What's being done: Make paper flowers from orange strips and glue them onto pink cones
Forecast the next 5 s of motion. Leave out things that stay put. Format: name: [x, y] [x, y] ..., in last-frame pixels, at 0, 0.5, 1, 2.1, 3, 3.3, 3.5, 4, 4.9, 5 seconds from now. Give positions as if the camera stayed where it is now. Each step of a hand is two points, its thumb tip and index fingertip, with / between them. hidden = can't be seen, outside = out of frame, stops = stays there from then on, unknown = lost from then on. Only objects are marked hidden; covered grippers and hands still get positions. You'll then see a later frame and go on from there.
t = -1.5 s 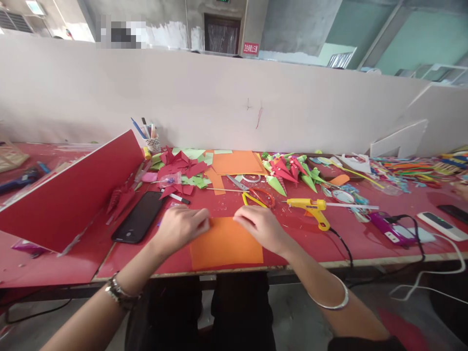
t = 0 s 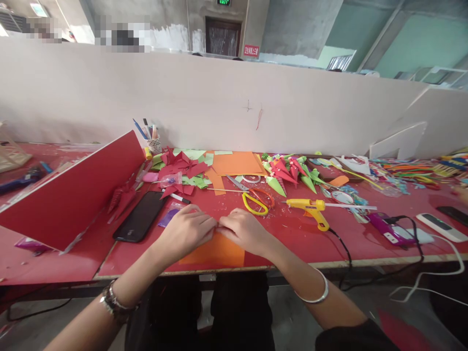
orange paper sheet: [214, 251] [230, 231] [217, 224] [225, 246] [222, 246] [222, 244] [221, 245] [221, 246] [256, 247] [253, 244]
left hand: [212, 226]/[209, 231] [181, 216]/[184, 223] [209, 224]/[204, 237] [223, 251]/[221, 243] [189, 234]/[195, 222] [213, 232]/[218, 222] [214, 227]/[218, 218] [212, 229]/[219, 217] [217, 242]/[219, 221] [214, 262]/[218, 229]
right hand: [217, 228]/[224, 234] [247, 209]/[250, 219] [231, 219]/[235, 211] [212, 262]/[218, 244] [249, 220]/[255, 230] [251, 223]/[252, 219] [249, 232]/[251, 222] [250, 241]/[247, 235] [274, 243]/[269, 243] [270, 237]/[265, 237]

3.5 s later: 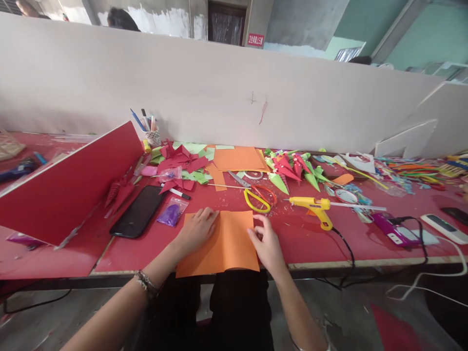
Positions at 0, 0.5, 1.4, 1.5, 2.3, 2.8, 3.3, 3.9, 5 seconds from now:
orange paper sheet: [222, 243] [221, 244] [258, 245] [255, 242] [236, 241] [231, 241] [229, 237] [228, 233] [227, 233]
orange paper half sheet: hidden hidden [202, 244] [203, 241] [221, 177] [219, 190] stops
left hand: [215, 224]/[219, 215] [213, 225]/[220, 213] [217, 239]/[220, 218] [214, 260]/[219, 227] [206, 182]/[214, 166] [221, 207]/[228, 192] [219, 241]/[229, 219] [223, 248]/[229, 215] [217, 258]/[225, 220]
right hand: [250, 230]/[253, 220] [251, 239]/[249, 233] [276, 242]/[272, 241] [273, 236]/[267, 235] [261, 239]/[251, 229] [253, 261]/[239, 241] [243, 251]/[237, 253] [231, 228]/[238, 233] [231, 225]/[236, 231]

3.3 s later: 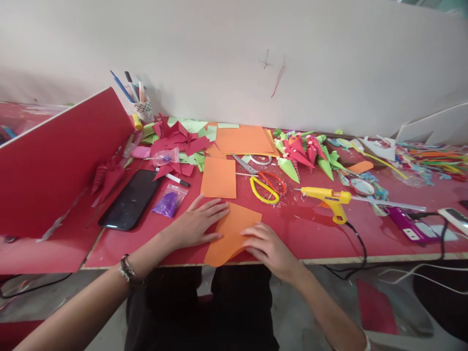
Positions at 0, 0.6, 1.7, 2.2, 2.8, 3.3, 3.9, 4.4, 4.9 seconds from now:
orange paper sheet: [233, 232] [232, 227] [231, 226] [230, 226] [235, 223] [237, 225] [237, 226] [234, 228] [231, 225]
left hand: [222, 236]/[233, 211] [227, 244]/[232, 207] [219, 254]/[229, 213] [216, 259]/[233, 229] [214, 260]/[232, 231] [211, 261]/[232, 228] [218, 269]/[227, 224] [215, 261]/[232, 229] [214, 259]/[228, 227]
right hand: [248, 248]/[241, 249] [235, 221]/[242, 226] [235, 217]/[240, 223] [235, 217]/[240, 224] [227, 271]/[216, 255] [265, 239]/[258, 227] [244, 241]/[245, 215] [251, 234]/[246, 237] [232, 226]/[246, 233]

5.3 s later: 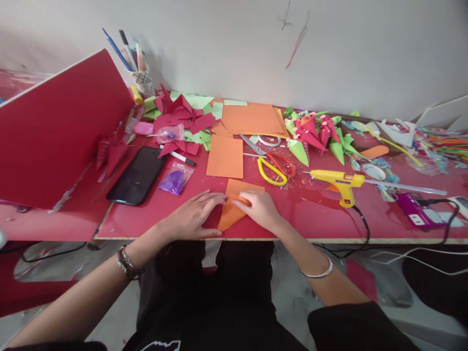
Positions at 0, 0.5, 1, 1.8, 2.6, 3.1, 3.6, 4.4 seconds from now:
left hand: [222, 234]/[228, 203] [222, 232]/[228, 207] [221, 230]/[228, 210] [220, 229]/[236, 226] [220, 246]/[237, 224] [207, 251]/[226, 236] [226, 223]/[233, 213] [220, 232]/[233, 205]
right hand: [234, 201]/[246, 207] [233, 197]/[241, 205] [231, 198]/[240, 204] [231, 198]/[238, 203] [230, 196]/[238, 202] [230, 196]/[238, 203] [230, 198]/[237, 201] [238, 235]/[228, 226]

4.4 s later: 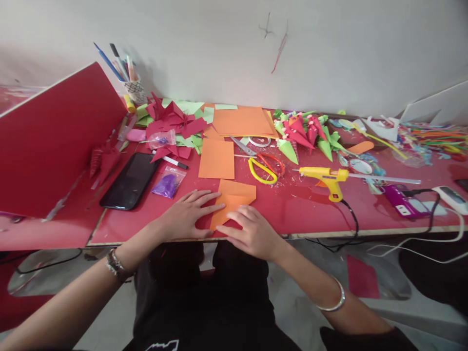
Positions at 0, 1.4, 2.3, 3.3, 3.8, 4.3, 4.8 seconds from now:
orange paper sheet: [232, 202] [234, 213] [229, 213] [228, 220] [227, 210] stops
left hand: [213, 232]/[225, 206] [226, 246]/[236, 216] [222, 245]/[228, 235] [208, 225]/[217, 225] [214, 221]/[205, 222] [209, 218]/[199, 223] [223, 238]/[233, 224]
right hand: [230, 234]/[220, 225] [238, 247]/[233, 220] [238, 232]/[233, 231] [239, 228]/[231, 227] [236, 218]/[239, 220] [237, 216]/[246, 223] [237, 216]/[242, 221]

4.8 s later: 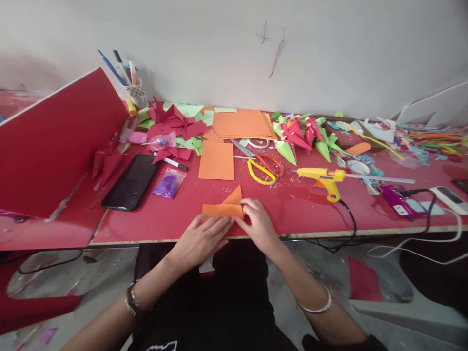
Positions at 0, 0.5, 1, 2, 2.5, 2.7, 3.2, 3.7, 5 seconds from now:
orange paper sheet: [226, 208] [226, 209] [225, 210] [225, 208] [232, 207] [248, 215] [241, 209] [240, 211] [236, 215]
left hand: [223, 237]/[232, 224] [202, 239]/[209, 225] [193, 238]/[205, 226] [198, 224]/[205, 213] [228, 215]/[235, 206] [231, 216]/[238, 207] [223, 207]/[228, 198] [223, 207]/[229, 194] [228, 209]/[230, 194]
right hand: [237, 216]/[242, 221] [238, 216]/[236, 206] [231, 241]/[228, 220] [237, 214]/[230, 212] [248, 200]/[240, 208] [260, 201]/[248, 209] [245, 188]/[239, 193] [242, 196]/[239, 193] [274, 209]/[272, 195]

